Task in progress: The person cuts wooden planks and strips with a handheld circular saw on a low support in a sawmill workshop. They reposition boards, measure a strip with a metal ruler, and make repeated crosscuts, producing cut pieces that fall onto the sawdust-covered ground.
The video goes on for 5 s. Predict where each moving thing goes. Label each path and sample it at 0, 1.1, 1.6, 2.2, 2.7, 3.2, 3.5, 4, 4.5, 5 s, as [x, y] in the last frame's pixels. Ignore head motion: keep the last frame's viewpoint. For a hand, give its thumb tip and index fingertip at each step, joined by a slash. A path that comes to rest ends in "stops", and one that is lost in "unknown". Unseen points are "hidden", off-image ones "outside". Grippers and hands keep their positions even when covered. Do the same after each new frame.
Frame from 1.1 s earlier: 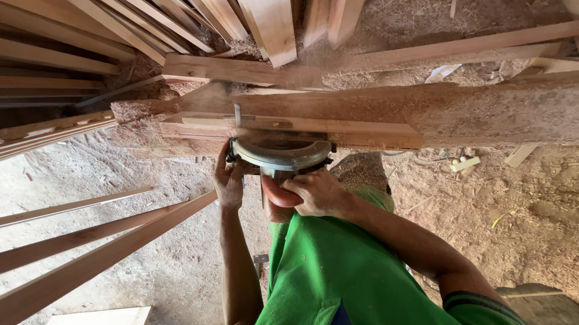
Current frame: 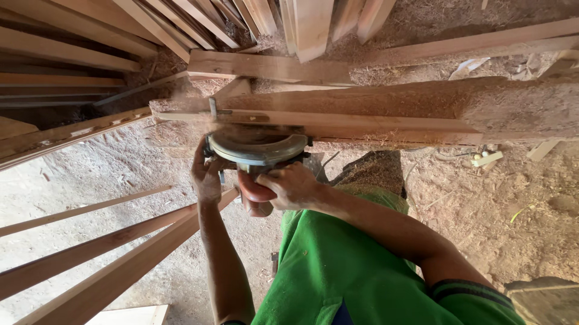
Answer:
circular saw with red handle: [257, 157] [273, 172] [577, 129] outside outside outside outside [518, 139] [509, 138] [476, 147]
short pale wooden plank: [339, 128] [339, 128] [335, 124] [350, 116] [351, 136] [344, 119] [337, 124] stops
left hand: [221, 157]/[208, 134] [247, 199]/[187, 161] [373, 122]/[351, 93] [380, 164]/[341, 150] [407, 124]/[360, 143] [403, 88]/[350, 118] [423, 126]/[396, 111] [451, 137]/[430, 112] [446, 140]/[431, 116] [410, 146]/[400, 121]
right hand: [268, 195]/[259, 182] [295, 197]/[313, 208] [559, 172]/[570, 160] outside outside outside outside [549, 177]/[545, 165] [536, 173]/[534, 162] [499, 185]/[496, 175]

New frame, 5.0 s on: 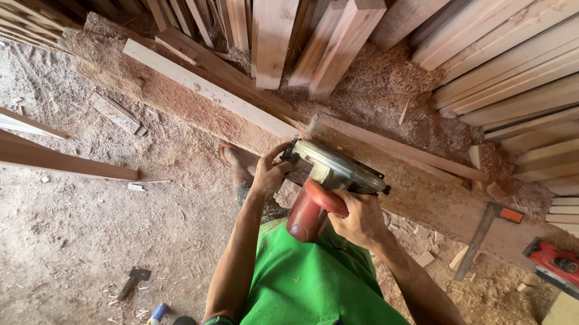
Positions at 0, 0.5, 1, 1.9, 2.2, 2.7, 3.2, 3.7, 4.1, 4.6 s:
circular saw with red handle: [331, 178] [303, 167] [269, 153] [229, 137] [214, 131] [197, 124] [184, 116] [176, 115] [164, 106] [157, 94]
left hand: [291, 165]/[292, 144] [262, 157]/[265, 135] [229, 148]/[237, 125] [193, 129]/[198, 110] [180, 119]/[186, 100] [161, 108]/[168, 92] [145, 99]/[153, 85] [138, 99]/[143, 84] [129, 91]/[137, 75] [115, 80]/[127, 57]
right hand: [329, 205]/[330, 196] [292, 195]/[294, 189] [256, 181]/[255, 169] [210, 161]/[206, 148] [196, 158]/[192, 141] [181, 153]/[178, 138] [166, 147]/[165, 132] [159, 147]/[159, 132] [145, 134]/[146, 120] [122, 118]/[121, 107]

